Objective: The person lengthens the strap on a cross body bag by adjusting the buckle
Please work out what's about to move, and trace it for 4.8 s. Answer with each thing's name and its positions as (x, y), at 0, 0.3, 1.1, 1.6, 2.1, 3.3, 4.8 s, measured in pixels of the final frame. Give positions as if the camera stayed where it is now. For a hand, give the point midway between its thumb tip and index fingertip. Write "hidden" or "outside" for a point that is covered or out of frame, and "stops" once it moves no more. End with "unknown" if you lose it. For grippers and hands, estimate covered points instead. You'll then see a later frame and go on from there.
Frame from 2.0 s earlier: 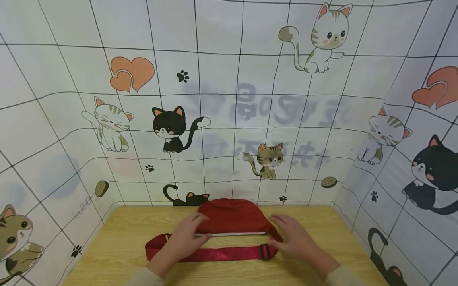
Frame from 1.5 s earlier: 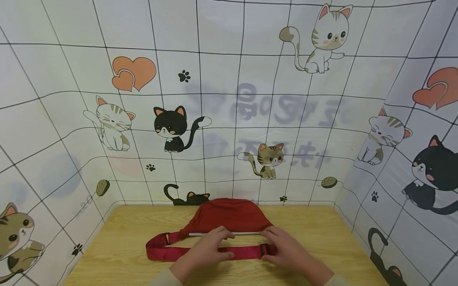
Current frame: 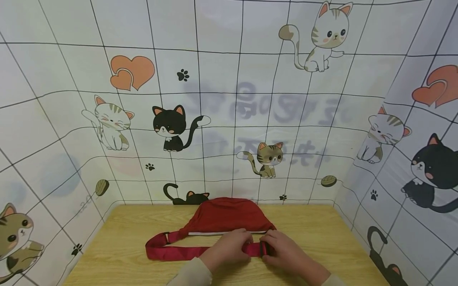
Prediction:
left hand: (254, 253) (254, 250) (255, 248) (255, 244) (252, 242) (255, 241) (253, 245)
right hand: (264, 250) (263, 247) (263, 244) (265, 241) (264, 241) stops

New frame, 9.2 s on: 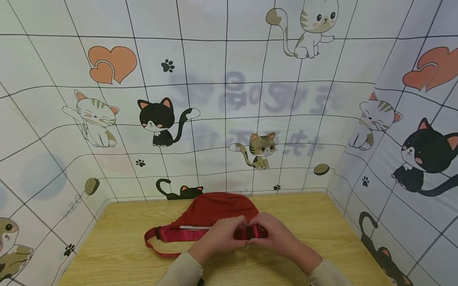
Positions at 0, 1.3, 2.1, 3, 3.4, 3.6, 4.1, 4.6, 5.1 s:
left hand: (250, 236) (247, 237) (248, 237) (244, 237) (244, 237) (244, 237) (241, 236) (236, 236) (237, 236)
right hand: (252, 234) (260, 230) (250, 236) (263, 229) (261, 234) (260, 235) (264, 235) (263, 232) (250, 233)

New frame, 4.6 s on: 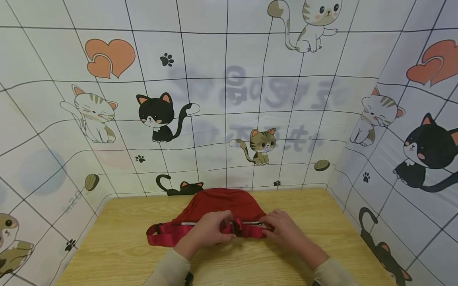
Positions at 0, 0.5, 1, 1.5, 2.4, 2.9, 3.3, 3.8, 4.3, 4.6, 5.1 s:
right hand: (263, 228) (250, 229) (263, 226) (270, 225) (241, 231) stops

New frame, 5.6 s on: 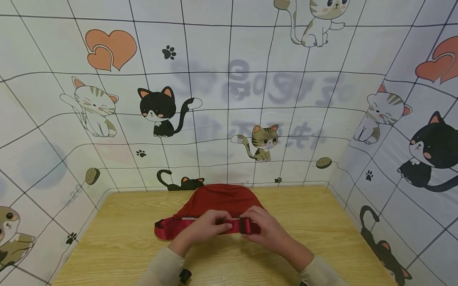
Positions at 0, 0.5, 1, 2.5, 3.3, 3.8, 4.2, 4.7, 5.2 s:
right hand: (244, 228) (242, 230) (244, 229) (243, 231) (238, 231) (250, 226) (241, 231) (244, 229) (254, 223)

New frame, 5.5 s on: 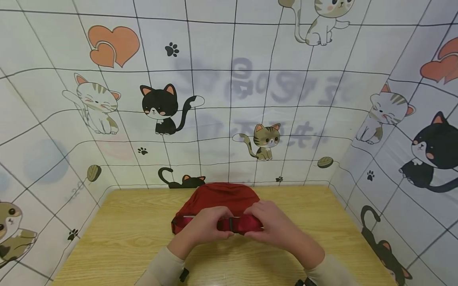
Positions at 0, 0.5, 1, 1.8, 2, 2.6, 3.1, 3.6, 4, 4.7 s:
left hand: (235, 228) (236, 229) (234, 229) (232, 227) (231, 227) (230, 227) (229, 228) stops
right hand: (248, 226) (242, 228) (252, 227) (258, 221) (256, 219) (263, 229) (266, 229) (276, 228) (260, 229) (253, 233)

